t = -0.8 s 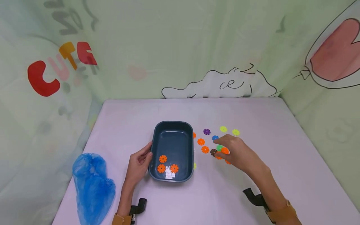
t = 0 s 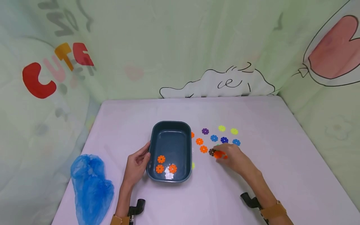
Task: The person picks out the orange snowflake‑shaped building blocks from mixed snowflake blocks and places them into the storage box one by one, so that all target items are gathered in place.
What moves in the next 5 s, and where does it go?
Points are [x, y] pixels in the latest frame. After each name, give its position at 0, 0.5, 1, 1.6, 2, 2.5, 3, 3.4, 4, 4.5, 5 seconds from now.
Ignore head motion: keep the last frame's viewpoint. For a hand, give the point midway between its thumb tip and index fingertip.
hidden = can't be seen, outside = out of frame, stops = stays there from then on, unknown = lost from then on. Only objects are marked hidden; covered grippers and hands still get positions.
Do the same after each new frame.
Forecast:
orange snowflake block: [218, 154] [217, 155] [217, 155] [217, 155] [218, 155] [217, 155] [215, 156] [214, 155] [211, 153] [206, 151] [193, 147]
right hand: [224, 155] [223, 157] [222, 156] [223, 156] [223, 157] [222, 157] [219, 157] [219, 156] [216, 154] [211, 152] [199, 149]

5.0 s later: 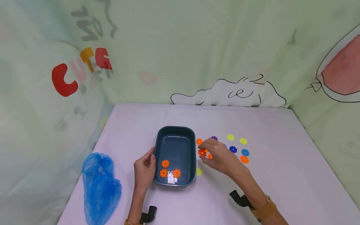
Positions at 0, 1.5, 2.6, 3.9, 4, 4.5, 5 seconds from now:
orange snowflake block: [202, 152] [176, 163] stops
right hand: [208, 154] [180, 163] [180, 165] [194, 140] [200, 135] [210, 138] [208, 142]

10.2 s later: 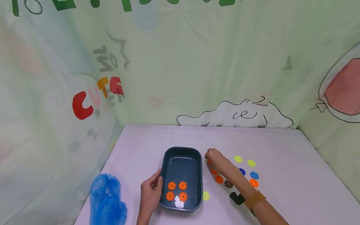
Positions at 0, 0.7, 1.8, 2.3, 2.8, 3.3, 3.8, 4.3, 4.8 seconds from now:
orange snowflake block: [209, 161] [211, 160] [211, 161] [211, 159] [203, 154] [181, 158] [183, 169] [182, 169] [177, 174]
right hand: [214, 162] [217, 163] [217, 163] [216, 161] [208, 156] [189, 164] [190, 167] [188, 169] [181, 174]

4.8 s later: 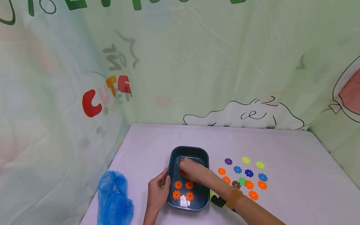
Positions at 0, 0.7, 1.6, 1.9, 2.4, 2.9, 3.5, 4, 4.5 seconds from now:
orange snowflake block: [222, 171] [222, 171] [222, 171] [222, 171] [222, 170] [221, 170] [222, 170] [222, 167] [218, 163]
right hand: [187, 174] [184, 175] [231, 173] [229, 173] [228, 172] [228, 173] [228, 172] [227, 170] [224, 165]

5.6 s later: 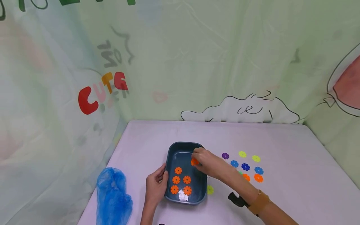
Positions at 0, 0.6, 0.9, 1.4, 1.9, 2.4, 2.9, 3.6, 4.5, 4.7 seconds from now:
orange snowflake block: [195, 162] [191, 167] [189, 169] stops
right hand: [202, 164] [197, 169] [196, 171] [195, 172] [194, 172] [194, 172] [194, 172] [204, 159] [232, 174] [231, 177]

